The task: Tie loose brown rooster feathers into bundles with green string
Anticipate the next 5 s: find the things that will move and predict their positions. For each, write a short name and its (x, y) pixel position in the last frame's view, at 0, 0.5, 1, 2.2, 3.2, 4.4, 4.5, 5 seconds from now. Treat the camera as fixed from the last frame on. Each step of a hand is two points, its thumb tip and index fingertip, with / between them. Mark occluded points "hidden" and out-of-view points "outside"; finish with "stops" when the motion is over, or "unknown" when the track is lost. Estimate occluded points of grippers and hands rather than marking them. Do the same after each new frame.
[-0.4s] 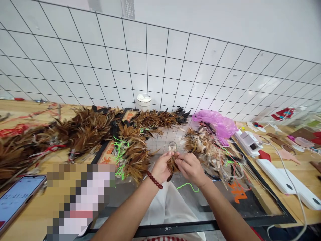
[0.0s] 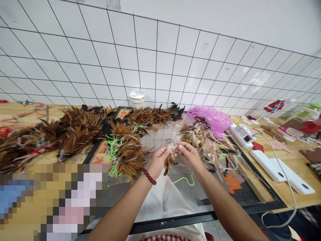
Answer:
small bunch of brown rooster feathers: (169, 161) (169, 164) (172, 167) (172, 168) (173, 168) (167, 155) stops
left hand: (172, 150)/(172, 155) (174, 150)/(173, 154) (179, 154)/(178, 160) (178, 154)/(177, 158) (178, 154)/(177, 162) (165, 140)/(165, 145) stops
right hand: (179, 147)/(177, 145) (180, 154)/(179, 156) (179, 151)/(178, 154) (179, 151)/(176, 147) (178, 152)/(176, 151) (192, 130)/(188, 132) (193, 132)/(189, 133) (185, 129)/(183, 127)

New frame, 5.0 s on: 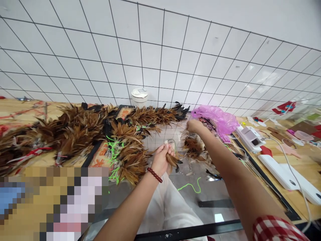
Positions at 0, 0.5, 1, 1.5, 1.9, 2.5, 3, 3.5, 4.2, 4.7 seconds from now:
left hand: (170, 143)/(170, 148) (171, 143)/(171, 148) (169, 144)/(170, 148) (170, 143)/(170, 148) (170, 143)/(170, 148) (172, 145)/(171, 149) (173, 146)/(172, 150) (173, 147)/(173, 150) (175, 147)/(174, 151) (176, 148)/(175, 152)
right hand: (189, 130)/(187, 128) (195, 147)/(194, 141) (202, 129)/(198, 127) unknown

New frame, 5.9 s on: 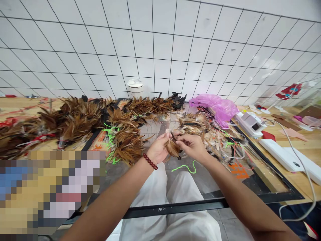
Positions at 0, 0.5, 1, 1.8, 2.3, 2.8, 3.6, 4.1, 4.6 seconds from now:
small bunch of brown rooster feathers: (172, 147) (171, 149) (171, 148) (166, 145) (162, 150) (165, 150) (170, 150) (174, 146) (168, 149)
brown feather with white fluff: hidden hidden hidden (187, 131) (189, 125) (177, 136) (178, 134) (180, 134) (182, 150)
left hand: (170, 133)/(171, 136) (175, 137)/(173, 144) (178, 135)/(175, 141) (168, 130)/(168, 136) (163, 128)/(163, 135) unknown
right hand: (177, 142)/(176, 144) (181, 133)/(178, 134) (182, 137)/(178, 138) (190, 129)/(189, 131) (190, 132)/(191, 134) (185, 137)/(181, 137) (182, 133)/(182, 135) (185, 132)/(185, 131) (187, 138)/(187, 140)

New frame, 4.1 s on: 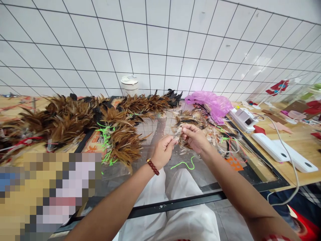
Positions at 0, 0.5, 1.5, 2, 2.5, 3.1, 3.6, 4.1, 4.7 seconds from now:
small bunch of brown rooster feathers: (173, 144) (166, 147) (170, 149) (170, 149) (172, 151) (166, 148) (167, 150) (168, 150) (171, 150)
brown feather with white fluff: (178, 133) (181, 148) (174, 138) (173, 138) hidden hidden hidden hidden hidden
left hand: (175, 140)/(177, 146) (169, 132)/(171, 138) (177, 136)/(176, 142) (177, 136)/(174, 146) (181, 140)/(180, 146) (167, 131)/(167, 138) (168, 132)/(168, 139) (168, 132)/(168, 138) (174, 135)/(174, 143)
right hand: (183, 130)/(183, 129) (185, 136)/(186, 138) (177, 137)/(176, 138) (175, 138)/(176, 139) (178, 137)/(177, 140) (193, 140)/(186, 141) (182, 138)/(175, 138) (174, 143)/(171, 138) (177, 138)/(177, 141)

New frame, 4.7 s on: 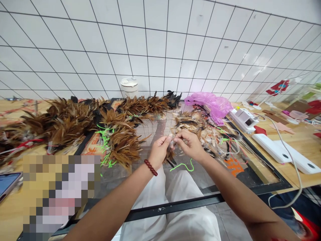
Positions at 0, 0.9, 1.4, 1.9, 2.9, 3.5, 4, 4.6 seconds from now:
left hand: (173, 136)/(173, 144) (167, 133)/(167, 140) (165, 132)/(164, 140) (167, 133)/(167, 140) (170, 135)/(170, 138) (160, 131)/(161, 137) stops
right hand: (176, 139)/(176, 142) (186, 132)/(185, 132) (175, 146)/(173, 146) (172, 137)/(173, 142) (168, 139)/(169, 142) (190, 135)/(188, 134) (190, 140)/(189, 142) (174, 131)/(175, 131)

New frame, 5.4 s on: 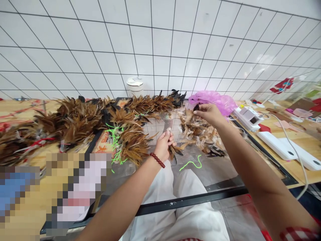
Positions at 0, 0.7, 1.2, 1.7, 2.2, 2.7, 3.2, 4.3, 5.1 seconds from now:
small bunch of brown rooster feathers: (173, 149) (174, 148) (174, 146) (175, 148) (179, 150) (174, 149) (173, 145) (181, 141) (171, 143)
slender dark-tipped feather: hidden hidden hidden hidden hidden hidden (189, 124) (184, 135) (185, 137)
left hand: (171, 128)/(171, 135) (172, 128)/(172, 135) (172, 128)/(172, 135) (177, 131)/(176, 136) (184, 135)/(183, 141) (175, 131)/(174, 137) (172, 129)/(172, 135) (185, 138)/(186, 144) (173, 128)/(172, 134)
right hand: (194, 111)/(195, 112) (186, 124)/(185, 124) (175, 137)/(177, 139) (176, 140)/(179, 142) (182, 136)/(181, 137) (195, 120)/(191, 117) (193, 122)/(193, 123) (184, 132)/(183, 133) (188, 128)/(188, 129)

